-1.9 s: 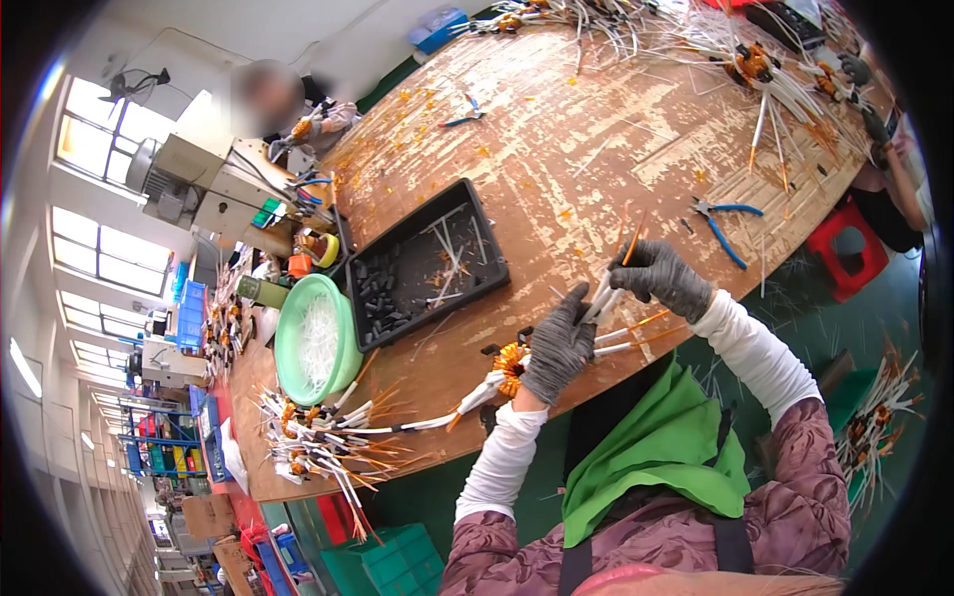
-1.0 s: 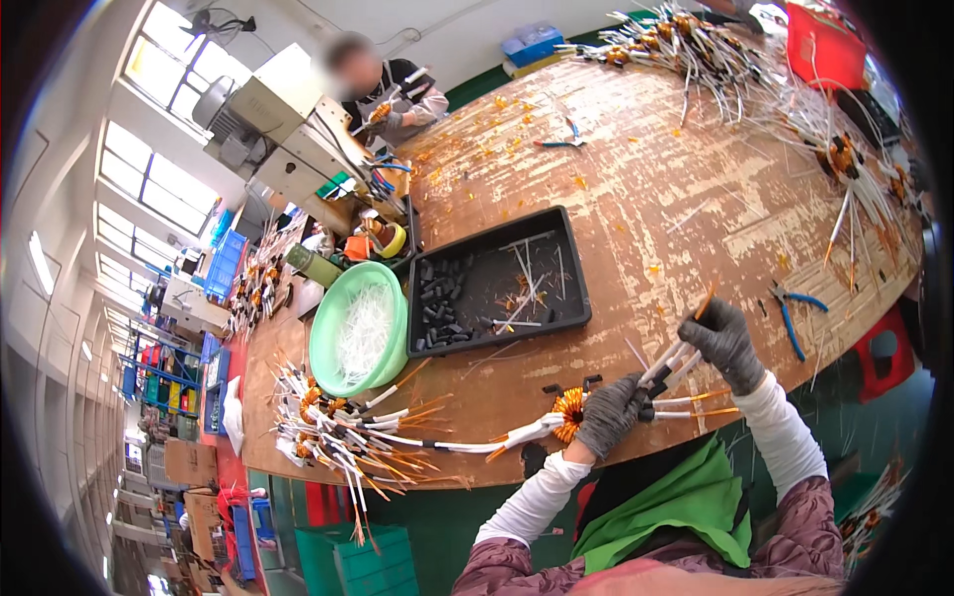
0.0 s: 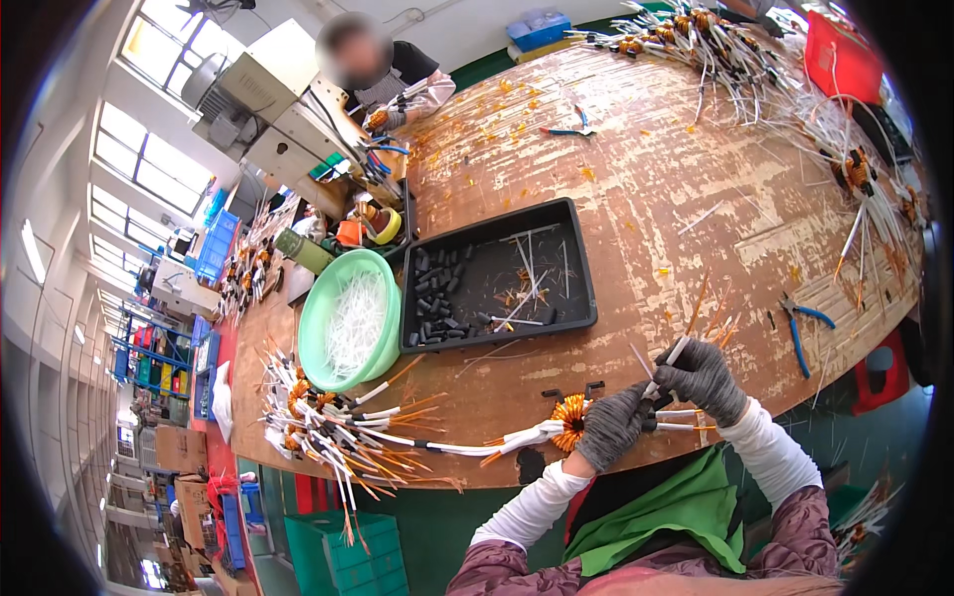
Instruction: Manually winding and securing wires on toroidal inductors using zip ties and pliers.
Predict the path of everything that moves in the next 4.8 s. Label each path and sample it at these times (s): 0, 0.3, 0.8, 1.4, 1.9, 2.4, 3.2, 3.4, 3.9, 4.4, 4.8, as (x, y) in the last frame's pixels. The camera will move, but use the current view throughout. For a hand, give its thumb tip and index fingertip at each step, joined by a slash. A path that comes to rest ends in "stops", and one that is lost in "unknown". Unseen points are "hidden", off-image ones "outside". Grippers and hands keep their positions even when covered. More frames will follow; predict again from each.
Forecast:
copper toroidal inductor with white-sleeved leads: (569, 420) (567, 425) (547, 397) (547, 393) (543, 400) (572, 401) (600, 414) stops
left hand: (649, 404)/(651, 381) (647, 408)/(651, 399) (633, 393)/(642, 372) (624, 377)/(625, 359) (626, 378)/(629, 361) (576, 437)/(563, 386) (611, 445)/(592, 396) (613, 445)/(594, 396) stops
right hand: (665, 371)/(670, 366) (645, 398)/(652, 388) (735, 465)/(740, 437) (745, 508)/(755, 488) (748, 520)/(758, 501) (796, 354)/(813, 310) (700, 370)/(697, 371) (694, 374)/(687, 363) (694, 390)/(697, 381) (698, 377)/(694, 361) (699, 378)/(696, 348)

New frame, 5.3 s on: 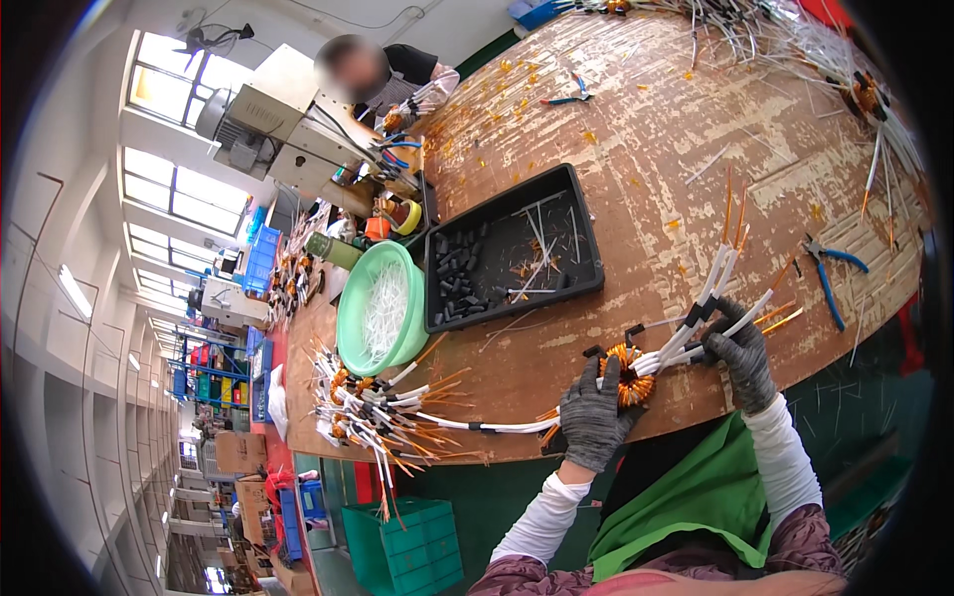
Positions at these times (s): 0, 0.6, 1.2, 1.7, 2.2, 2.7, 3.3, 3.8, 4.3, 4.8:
copper toroidal inductor with white-sleeved leads: (629, 375) (628, 377) (638, 361) (619, 368) (616, 379) (598, 384) (608, 385) stops
white zip tie: hidden hidden hidden hidden hidden hidden hidden hidden (527, 337) (653, 365)
white zip tie: hidden hidden hidden hidden hidden hidden hidden hidden (524, 332) (639, 357)
left hand: (643, 407)/(613, 357) (643, 407)/(614, 358) (634, 365)/(610, 329) (675, 326)/(674, 318) (675, 326)/(669, 316) (662, 342)/(661, 326) (505, 361)/(503, 350) (501, 331)/(497, 328) (541, 366)/(539, 361) (672, 398)/(671, 396)
right hand: (715, 336)/(716, 298) (716, 339)/(717, 301) (707, 328)/(702, 292) (699, 320)/(693, 322) (731, 338)/(718, 330) (823, 326)/(847, 264) (842, 269)/(844, 233) (863, 278)/(872, 248) (825, 370)/(828, 346) (681, 420)/(675, 406)

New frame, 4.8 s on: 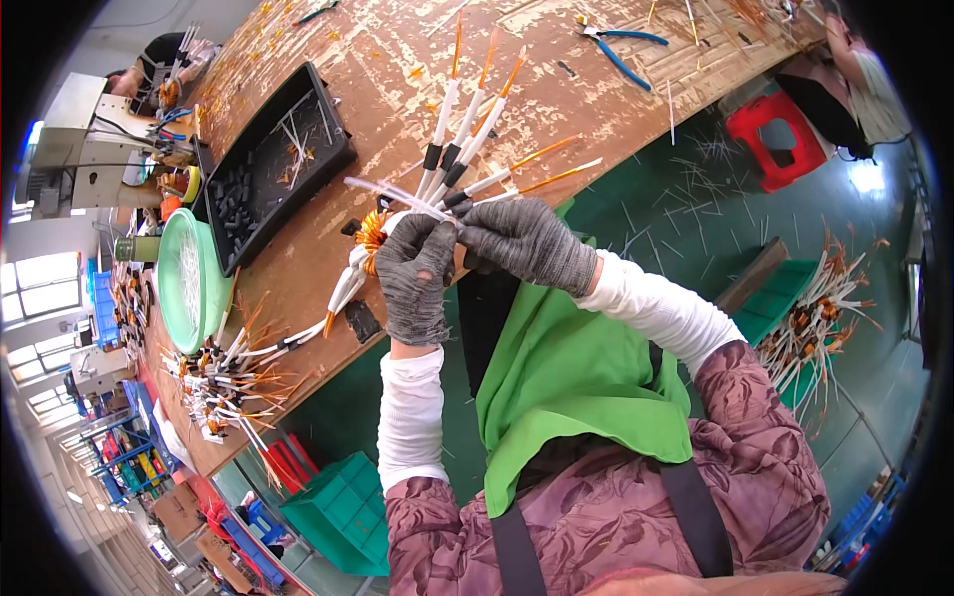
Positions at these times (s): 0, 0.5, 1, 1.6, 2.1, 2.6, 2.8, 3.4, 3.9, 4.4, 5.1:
white zip tie: (410, 197) (491, 143) (488, 143) (506, 152) (479, 160) (486, 159) (484, 160) (458, 191) (472, 250) (479, 262) (479, 262)
white zip tie: (391, 194) (363, 255) (383, 235) (433, 193) (422, 183) (439, 206) (455, 202) (486, 205) (480, 198) (419, 146) (455, 187)
left hand: (449, 225)/(450, 225) (403, 242)/(401, 232) (412, 223)/(406, 215) (458, 188)/(455, 187) (440, 184)/(440, 171) (436, 205)/(433, 187) (447, 194)/(441, 179) (477, 223)/(478, 204) (468, 216)/(453, 193) (430, 140)/(425, 139) (469, 179)/(472, 168)
right hand: (467, 242)/(458, 233) (481, 168)/(475, 163) (473, 169)/(472, 168) (498, 182)/(495, 178) (479, 186)/(469, 202) (481, 199)/(465, 209) (484, 199)/(469, 209) (483, 232)/(473, 218) (496, 234)/(475, 228) (522, 178)/(508, 159) (507, 179)/(497, 195)

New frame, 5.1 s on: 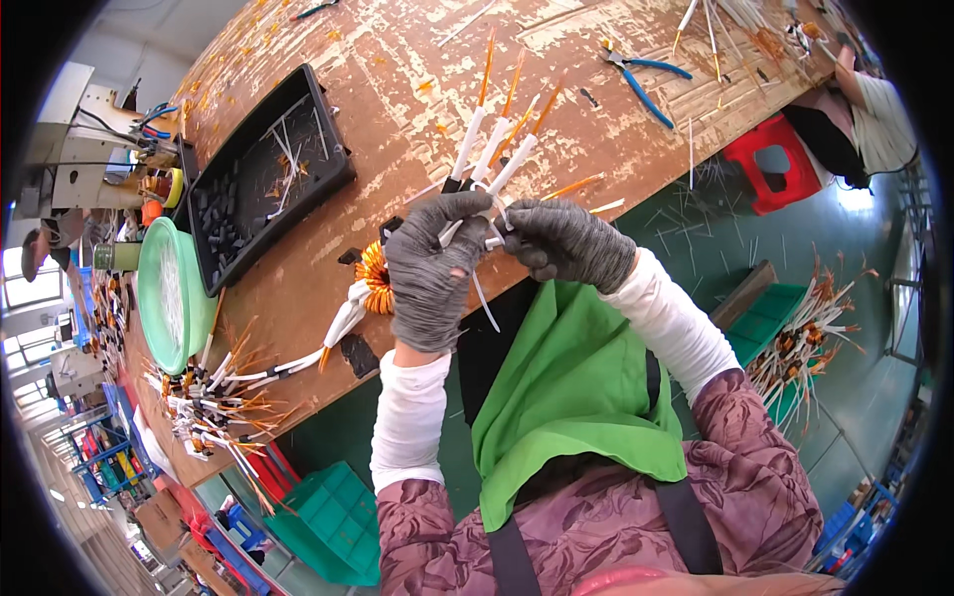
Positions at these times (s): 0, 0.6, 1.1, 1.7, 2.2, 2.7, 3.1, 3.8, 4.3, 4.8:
white zip tie: (465, 223) hidden hidden (473, 242) (476, 257) (479, 275) (483, 292) (531, 278) (537, 307) (529, 339)
left hand: (483, 219)/(487, 206) (450, 223)/(444, 213) (472, 230)/(467, 216) (504, 219)/(497, 203) (514, 233)/(510, 218) (525, 255)/(528, 233) (510, 223)/(505, 200) (477, 228)/(466, 205) (511, 242)/(509, 229) (414, 282)/(379, 247)
right hand: (520, 216)/(507, 232) (479, 232)/(467, 239) (487, 243)/(467, 236) (530, 251)/(512, 234) (529, 238)/(516, 223) (529, 244)/(526, 245) (533, 297)/(550, 307) (505, 241)/(491, 235) (511, 260)/(508, 265) (528, 313)/(541, 316)

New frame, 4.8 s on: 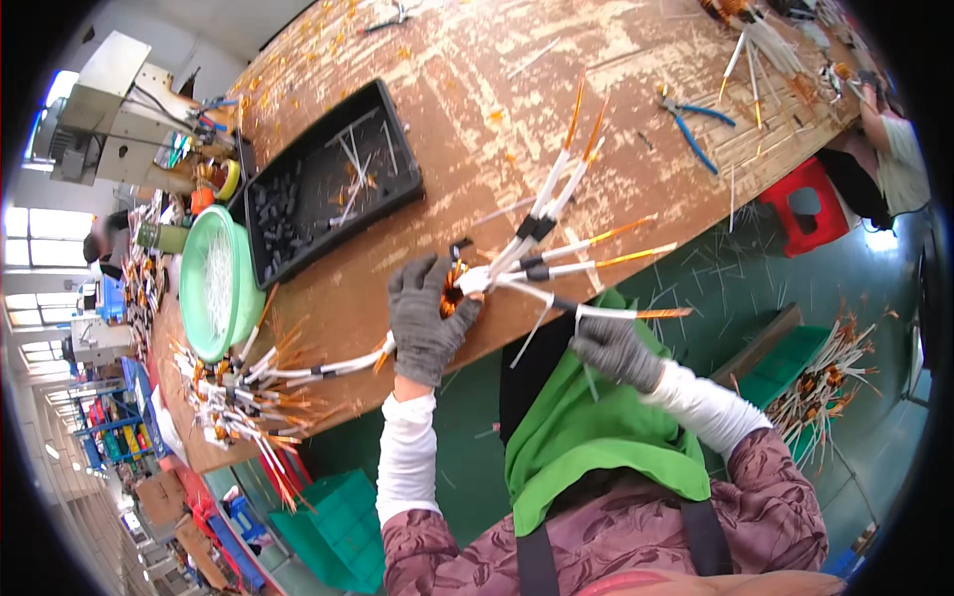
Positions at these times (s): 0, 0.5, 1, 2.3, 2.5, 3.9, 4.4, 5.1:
copper toroidal inductor with white-sleeved leads: (458, 289) (452, 288) (452, 288) (452, 288) (452, 288) (435, 290) (442, 285) (443, 290)
white zip tie: (586, 362) (596, 322) stops
white zip tie: hidden hidden (353, 122) (382, 157) (425, 170) (565, 199) (561, 209) (560, 213)
white zip tie: hidden hidden hidden (332, 216) hidden (469, 220) (529, 289) (534, 258)
white zip tie: hidden hidden (347, 132) (401, 210) (421, 215) (476, 179) stops
left hand: (477, 300)/(447, 263) (337, 186)/(327, 190) (346, 163)/(345, 166) (382, 259)/(374, 252) (386, 244)/(380, 239) (500, 221)/(503, 219) (518, 270)/(531, 251) (523, 250)/(522, 235)
right hand: (580, 339)/(592, 342) (618, 319)/(618, 332) (638, 329)/(642, 334) (429, 156)/(420, 138) (466, 172)/(466, 171) (551, 231)/(544, 236) (560, 254)/(546, 264) (559, 258)/(546, 267)

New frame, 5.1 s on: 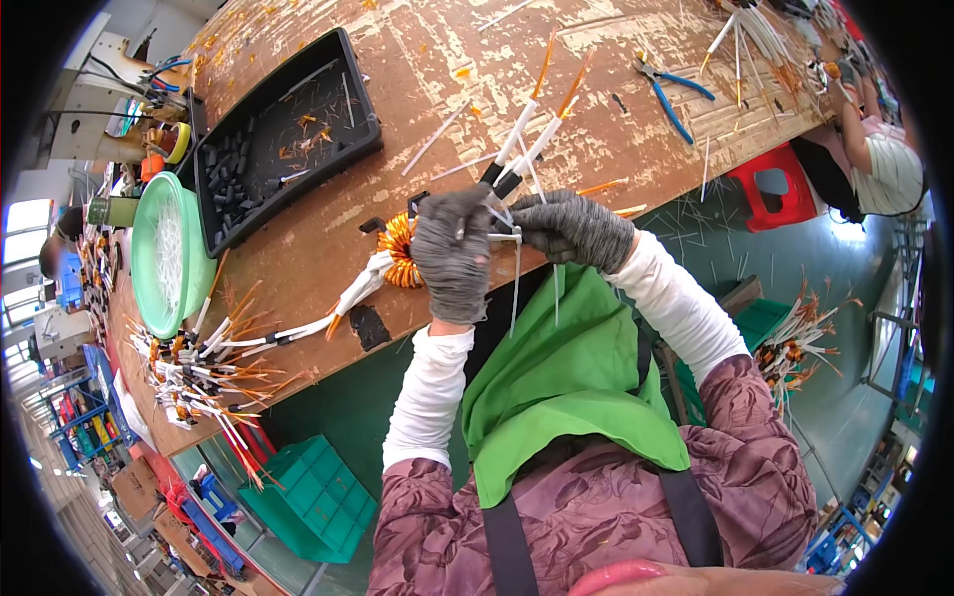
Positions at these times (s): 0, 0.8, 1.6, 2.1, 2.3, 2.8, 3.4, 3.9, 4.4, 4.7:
white zip tie: (531, 171) (501, 237) (526, 260) stops
white zip tie: (498, 218) hidden (435, 178) (457, 151) (453, 160) (511, 193) (516, 189) (559, 189) (570, 198) (570, 198)
left hand: (486, 208)/(486, 193) (505, 222)/(505, 200) (481, 172)/(477, 169) (480, 150)/(481, 148) (478, 158)/(483, 154) (501, 187)/(499, 175) (535, 223)/(543, 200) (506, 207)/(506, 177) (316, 272)/(312, 260) (281, 185)/(279, 176)
right hand: (524, 218)/(510, 227) (505, 279)/(500, 271) (552, 205)/(551, 175) (538, 169)/(529, 185) (535, 179)/(526, 198) (541, 194)/(528, 206) (542, 232)/(536, 227) (626, 198)/(613, 237) (636, 155)/(631, 168) (626, 162)/(626, 176)

